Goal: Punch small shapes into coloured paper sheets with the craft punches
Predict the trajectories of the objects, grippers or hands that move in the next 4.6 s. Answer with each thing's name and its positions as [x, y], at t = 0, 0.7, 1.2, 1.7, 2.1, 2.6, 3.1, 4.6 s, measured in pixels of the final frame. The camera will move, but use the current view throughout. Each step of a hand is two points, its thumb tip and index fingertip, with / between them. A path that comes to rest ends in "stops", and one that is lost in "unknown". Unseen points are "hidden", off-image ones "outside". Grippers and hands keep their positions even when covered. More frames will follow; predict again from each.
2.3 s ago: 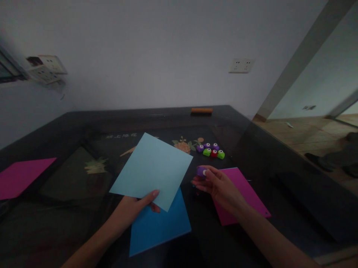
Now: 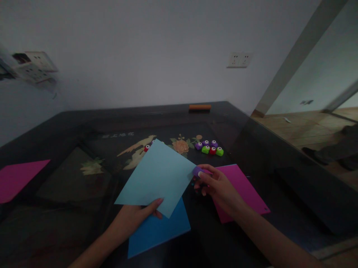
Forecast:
light blue paper sheet: [159, 178] [161, 183] stops
left hand: [162, 197]/[159, 219] [157, 217]/[163, 211] [162, 205]/[158, 226] [165, 202]/[154, 226] stops

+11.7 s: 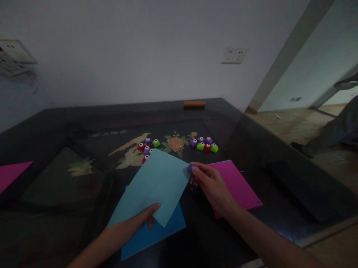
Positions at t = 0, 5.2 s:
left hand: [157, 202]/[147, 228] [157, 200]/[160, 219]

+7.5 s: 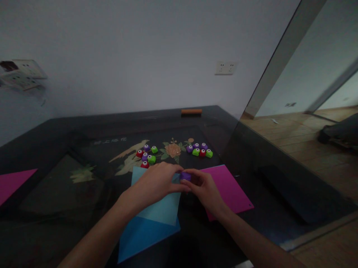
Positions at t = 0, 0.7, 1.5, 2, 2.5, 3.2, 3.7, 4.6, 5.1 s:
light blue paper sheet: [157, 196] [162, 193] [164, 179] [163, 179] [161, 186] [157, 184] [156, 188] [158, 199] [158, 203]
purple craft punch: [185, 177] [189, 176] [196, 169] [195, 168] [191, 169] [190, 173] [186, 180] [188, 180] [187, 185]
left hand: [190, 188]/[186, 174] [193, 181]/[189, 173] [167, 157]/[161, 135] [151, 180]/[152, 180] [147, 180]/[148, 181] [145, 178]/[145, 176] [141, 182]/[137, 167] [185, 183]/[187, 178] [186, 187]/[187, 182]
right hand: [180, 182]/[179, 174] [184, 181]/[183, 171] [192, 170]/[191, 166] [192, 169]/[191, 165] [188, 169]/[187, 166] [184, 177]/[189, 169] [179, 190]/[186, 177] [184, 186]/[184, 177] [186, 184]/[185, 181]

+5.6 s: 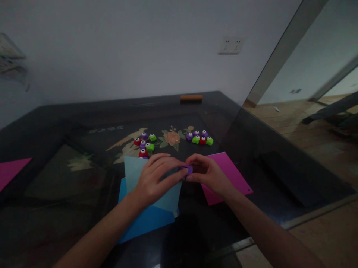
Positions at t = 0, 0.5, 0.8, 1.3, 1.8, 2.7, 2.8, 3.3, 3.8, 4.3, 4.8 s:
light blue paper sheet: [153, 185] [162, 186] [159, 184] [161, 179] [172, 173] [179, 165] [178, 165] [177, 167] [176, 169] [168, 167] [168, 166]
purple craft punch: [187, 171] [189, 176] [186, 170] [186, 171] [191, 175] [193, 178] stops
left hand: [181, 176]/[188, 172] [182, 180]/[188, 175] [181, 174]/[186, 170] [170, 166]/[175, 161] [172, 175]/[178, 172] [176, 184]/[185, 182] [175, 183]/[185, 182] [176, 181]/[182, 174] [178, 182]/[183, 180] [176, 185]/[182, 180] [177, 186]/[183, 182]
right hand: [184, 180]/[186, 167] [188, 184]/[186, 170] [184, 176]/[185, 166] [184, 179]/[184, 165] [193, 183]/[193, 177] [193, 189]/[196, 178] [192, 190]/[197, 176] [192, 189]/[196, 169] [193, 191]/[197, 172] stops

